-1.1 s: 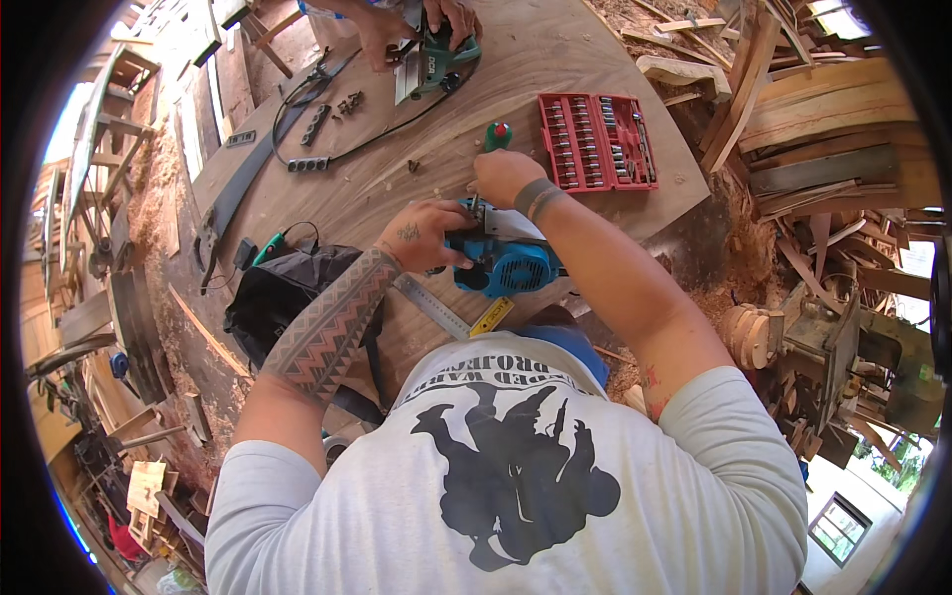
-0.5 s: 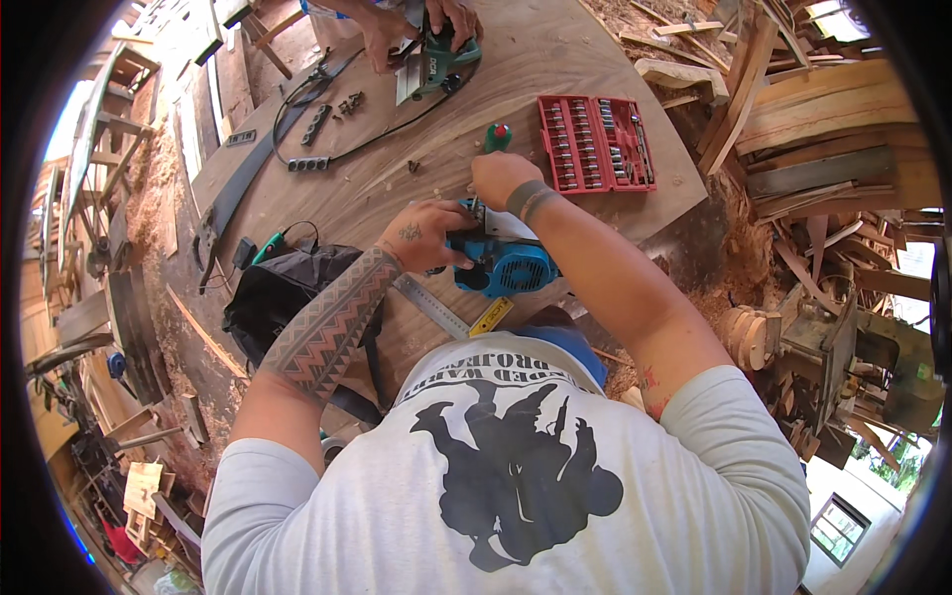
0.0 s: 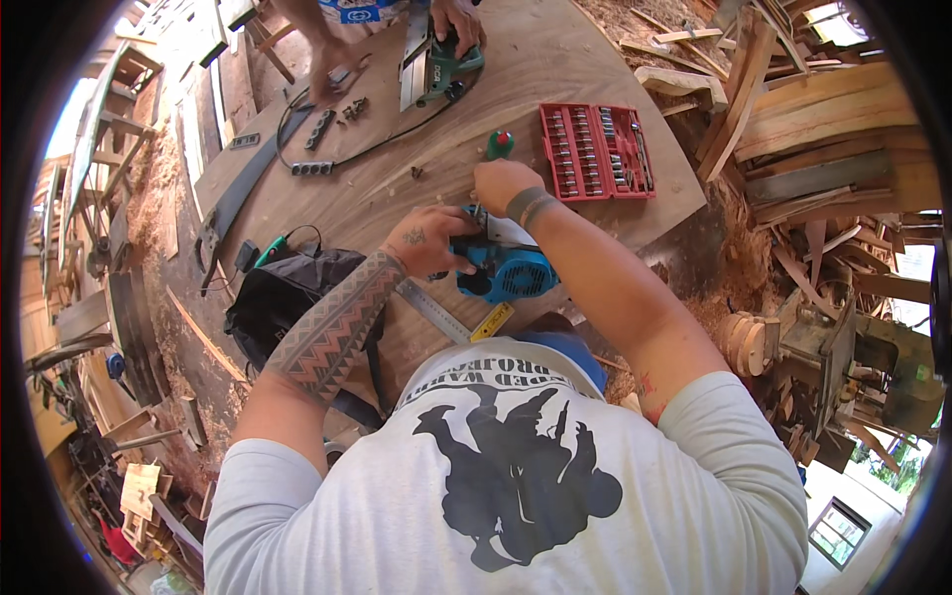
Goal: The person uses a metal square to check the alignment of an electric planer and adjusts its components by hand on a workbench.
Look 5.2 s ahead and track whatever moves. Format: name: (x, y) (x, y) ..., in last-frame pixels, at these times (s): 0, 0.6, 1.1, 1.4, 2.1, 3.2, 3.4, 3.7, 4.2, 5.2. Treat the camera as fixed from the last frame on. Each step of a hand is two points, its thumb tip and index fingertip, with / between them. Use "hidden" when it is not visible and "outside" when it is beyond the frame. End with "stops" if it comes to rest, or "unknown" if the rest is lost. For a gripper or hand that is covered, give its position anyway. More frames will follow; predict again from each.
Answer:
blue electric planer: (504, 263) (504, 264) (504, 264) (509, 256) (474, 246) (506, 257) (511, 259) (509, 257) (516, 264) (519, 257)
ratchet wrench: hidden hidden hidden (490, 177) (511, 282) (451, 291) (455, 291) (435, 334) (475, 307) (473, 297)
right hand: (490, 190)/(486, 187) (491, 190)/(488, 187) (494, 194)/(488, 187) (490, 173)/(500, 169) (528, 255)/(520, 219) (552, 296)/(548, 246) (552, 304)/(550, 254) (556, 245)/(542, 250) (543, 249)/(529, 259) (555, 283)/(561, 216)

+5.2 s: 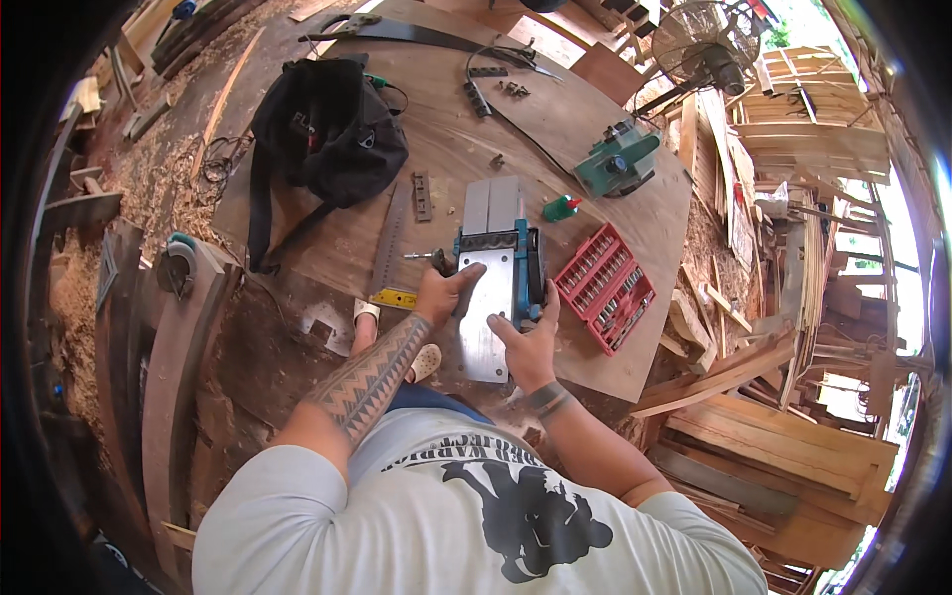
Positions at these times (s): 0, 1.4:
ratchet wrench: (437, 262) (334, 241)
left hand: (482, 268)/(479, 269) (391, 292)/(393, 270)
right hand: (498, 322)/(554, 286) (539, 239)/(536, 221)

